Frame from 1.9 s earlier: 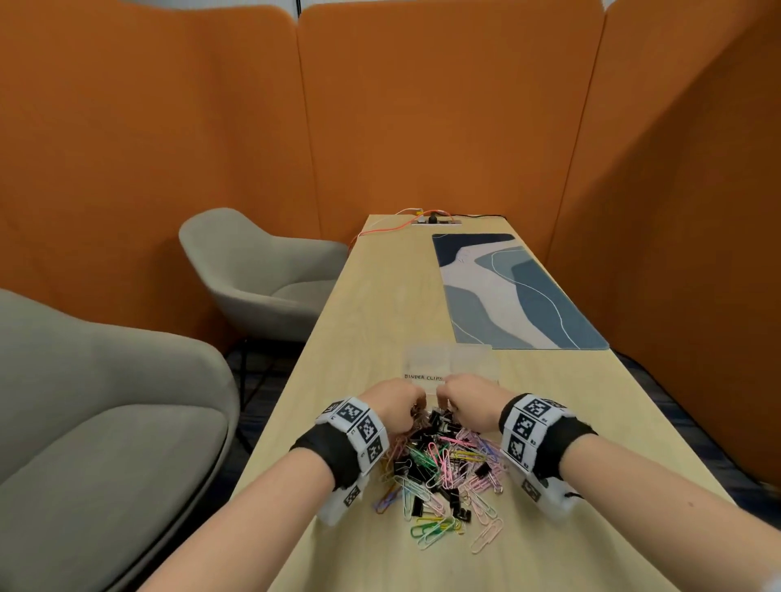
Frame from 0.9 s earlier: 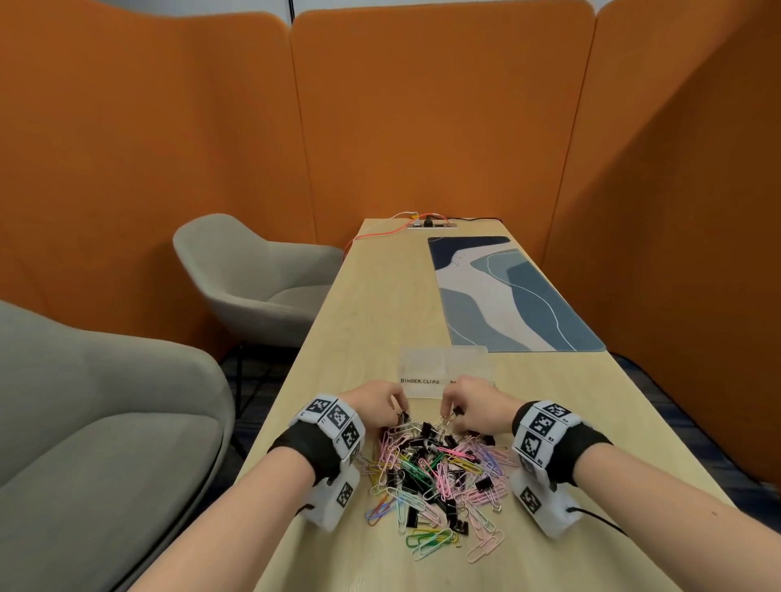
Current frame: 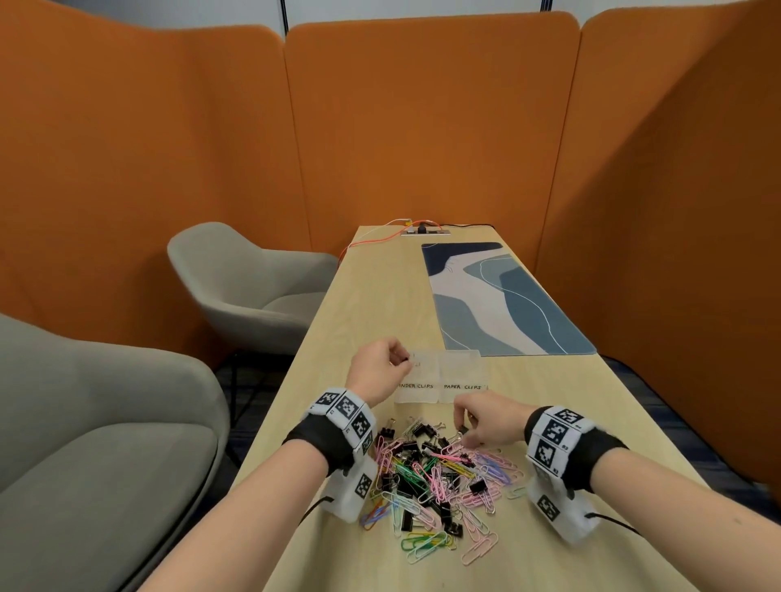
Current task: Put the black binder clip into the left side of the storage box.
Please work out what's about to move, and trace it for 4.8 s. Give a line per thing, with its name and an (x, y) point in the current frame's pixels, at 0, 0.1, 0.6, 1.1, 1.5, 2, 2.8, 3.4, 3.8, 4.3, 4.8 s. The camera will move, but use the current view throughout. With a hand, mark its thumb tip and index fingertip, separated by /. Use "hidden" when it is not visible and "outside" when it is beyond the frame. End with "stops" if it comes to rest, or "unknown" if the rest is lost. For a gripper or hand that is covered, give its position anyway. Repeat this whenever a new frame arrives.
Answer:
black binder clip: (409, 359) (412, 354) (431, 372) stops
black binder clip: (464, 430) (466, 429) (466, 382) hidden hidden hidden hidden hidden hidden hidden hidden
black binder clip: hidden hidden hidden hidden hidden hidden (441, 419) (433, 404) (407, 388) (404, 375) (404, 375)
left hand: (410, 359)/(407, 358) (409, 352)/(410, 351) (395, 349)/(397, 350) (383, 423)/(392, 420) (398, 432)/(396, 415) (394, 399)/(393, 390) (417, 348)/(421, 352) (441, 413)/(438, 408) (418, 394)/(417, 390) (410, 429)/(414, 415) (429, 428)/(423, 419)
right hand: (459, 439)/(457, 425) (458, 441)/(466, 426) (462, 396)/(459, 393) (430, 361)/(410, 362) (459, 365)/(437, 373) (437, 431)/(420, 408) (461, 415)/(438, 407) (469, 405)/(446, 404) (492, 442)/(451, 429) (479, 438)/(462, 434) (485, 443)/(478, 435)

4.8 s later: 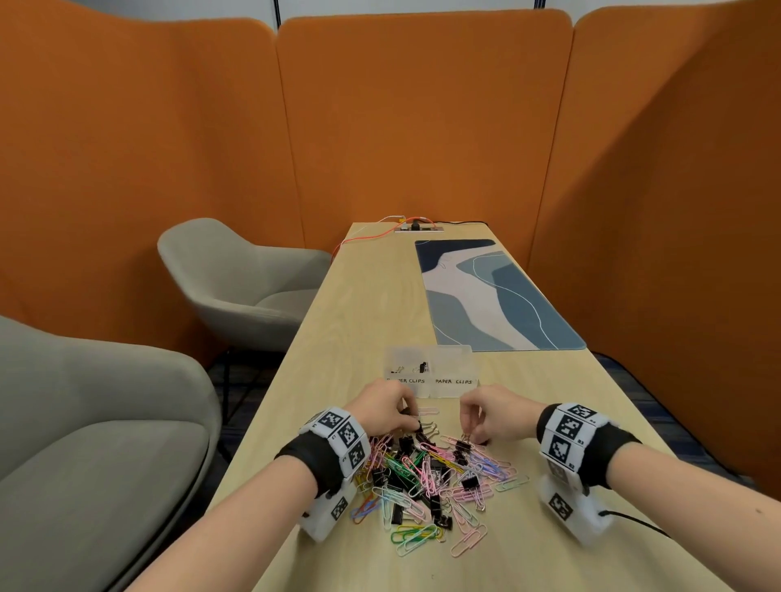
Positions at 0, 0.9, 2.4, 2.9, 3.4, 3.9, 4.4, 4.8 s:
black binder clip: (406, 411) (402, 350) hidden hidden hidden hidden hidden hidden
black binder clip: (463, 447) (465, 441) (403, 368) (403, 368) hidden hidden hidden hidden
black binder clip: hidden hidden hidden (401, 429) (404, 351) hidden hidden hidden
left hand: (420, 422)/(415, 414) (407, 354)/(404, 349) (403, 441)/(420, 432) (401, 437)/(410, 426) (398, 353)/(413, 354) (413, 452)/(420, 432) (409, 453)/(413, 432) (409, 431)/(414, 423)
right hand: (476, 437)/(469, 429) (480, 429)/(474, 434) (427, 358)/(408, 366) (436, 437)/(426, 427) (452, 411)/(444, 420) (427, 459)/(428, 447) (440, 471)/(433, 455) (439, 454)/(419, 442)

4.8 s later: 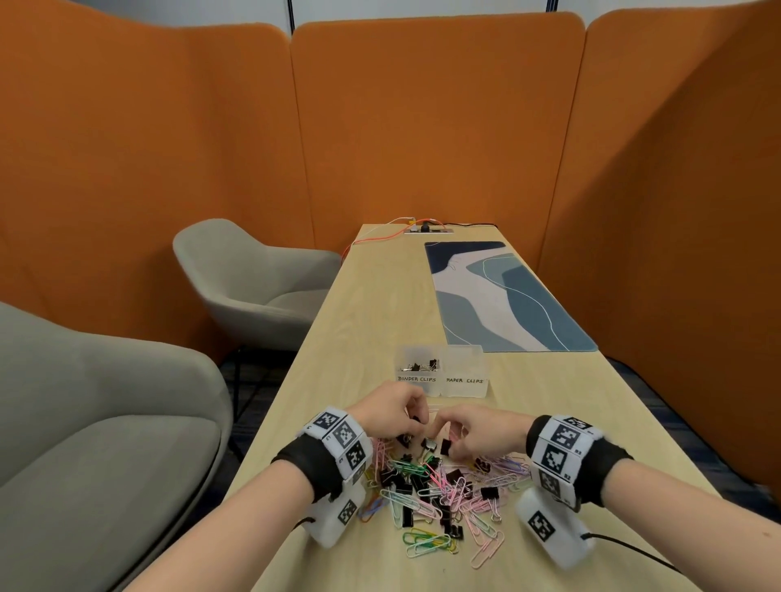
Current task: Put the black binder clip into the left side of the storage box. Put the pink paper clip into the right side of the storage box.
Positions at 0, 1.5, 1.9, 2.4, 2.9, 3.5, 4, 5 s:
black binder clip: (405, 439) (404, 421) (409, 398) (409, 398) (409, 398) (409, 398) (412, 402) (411, 382)
black binder clip: (445, 448) (473, 435) (473, 424) (480, 413) (487, 403) (420, 354) hidden hidden
left hand: (421, 428)/(426, 420) (422, 407)/(427, 400) (414, 352)/(414, 348) (419, 354)/(419, 350) (417, 348)/(419, 347) (381, 366)/(386, 369) (406, 406)/(421, 404) (415, 382)/(416, 377)
right hand: (450, 451)/(431, 439) (470, 424)/(472, 429) (469, 414)/(488, 409) (466, 442)/(477, 424) (462, 403)/(472, 397) (414, 338)/(417, 343) (449, 405)/(429, 413) (476, 439)/(441, 425)

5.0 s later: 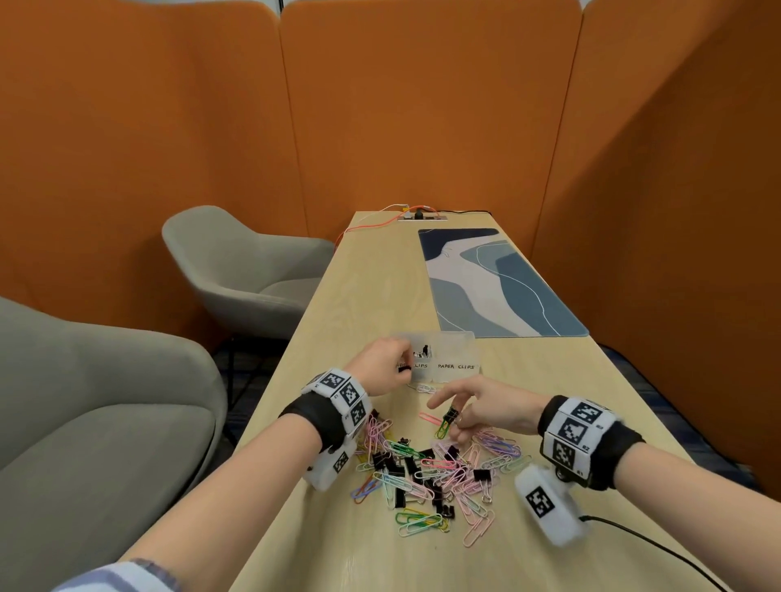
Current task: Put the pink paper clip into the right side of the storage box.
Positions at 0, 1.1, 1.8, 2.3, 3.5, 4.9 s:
black binder clip: (450, 416) hidden (433, 444) (430, 443) (425, 441) hidden
left hand: (408, 367)/(409, 362) (392, 411)/(369, 402) (392, 404)/(390, 390) (398, 380)/(392, 384) (404, 407)/(401, 413) (386, 353)/(393, 357)
right hand: (468, 422)/(433, 409) (451, 449)/(435, 442) (438, 466)/(435, 442) (438, 447)/(430, 438) (438, 447)/(443, 455) (442, 359)/(432, 369)

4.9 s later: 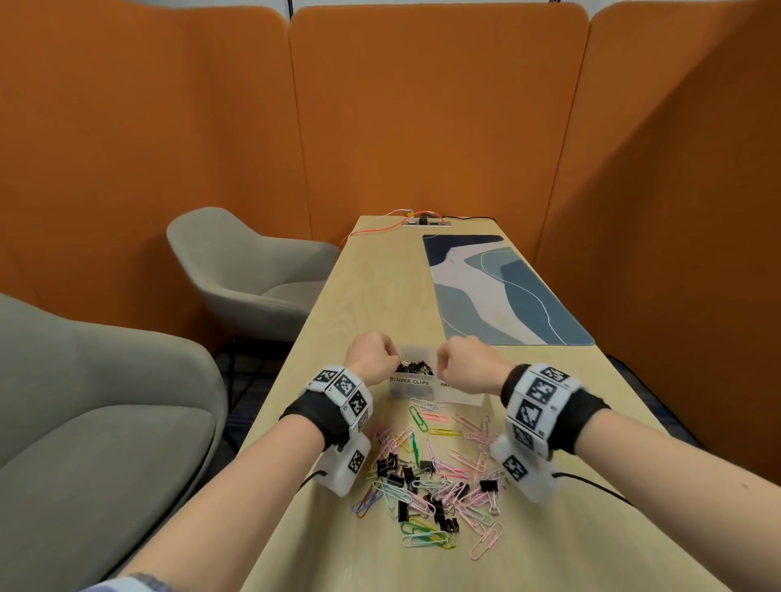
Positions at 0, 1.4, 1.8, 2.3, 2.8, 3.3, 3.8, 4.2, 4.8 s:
black binder clip: hidden hidden hidden (465, 459) (465, 462) (463, 434) (461, 408) (460, 388) hidden
left hand: (391, 358)/(399, 362) (426, 442)/(436, 445) (421, 437)/(434, 434) (434, 474)/(435, 449) (438, 461)/(444, 449) (418, 415)/(422, 410) (414, 441)/(412, 424) (414, 438)/(408, 424) (409, 358)/(409, 361)
right hand: (448, 366)/(438, 375) (486, 422)/(479, 439) (450, 488)/(454, 466) (462, 474)/(464, 454) (468, 461)/(466, 443) (459, 470)/(466, 456) (457, 464)/(470, 456) (454, 387)/(462, 382) (443, 341)/(429, 349)

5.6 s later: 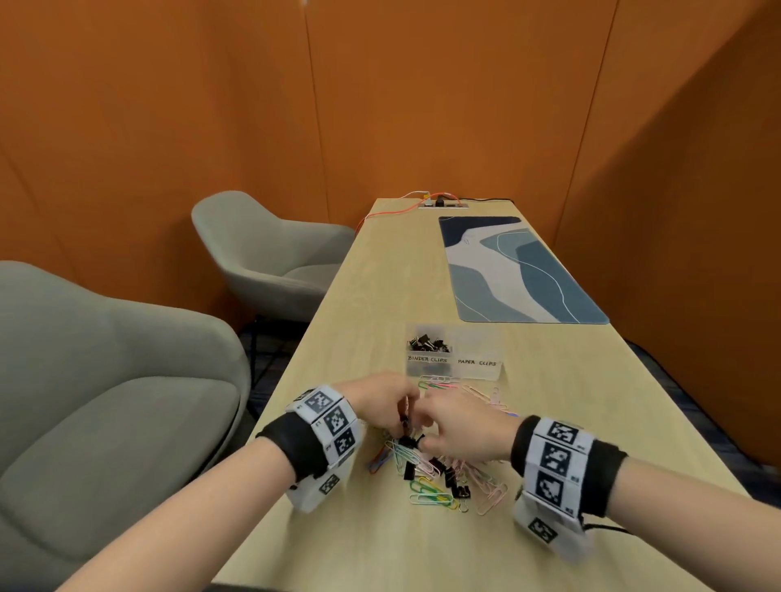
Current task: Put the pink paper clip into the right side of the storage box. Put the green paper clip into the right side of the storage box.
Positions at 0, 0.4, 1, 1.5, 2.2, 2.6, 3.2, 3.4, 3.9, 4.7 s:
black binder clip: hidden hidden (450, 429) (476, 409) hidden hidden (448, 336) (429, 331) hidden hidden
left hand: (398, 435)/(411, 415) (407, 430)/(412, 413) (421, 436)/(416, 419) (433, 441)/(426, 423) (426, 432)/(431, 418) (420, 386)/(422, 368) (425, 329)/(428, 328) (417, 328)/(420, 320) (423, 386)/(429, 381) (414, 478)/(422, 445)
right hand: (426, 442)/(421, 432) (441, 420)/(425, 424) (448, 424)/(442, 423) (471, 393)/(460, 414) (445, 466)/(444, 452) (448, 459)/(456, 453) (448, 334)/(454, 334) (432, 328)/(436, 329) (445, 375)/(434, 377) (445, 443)/(436, 427)

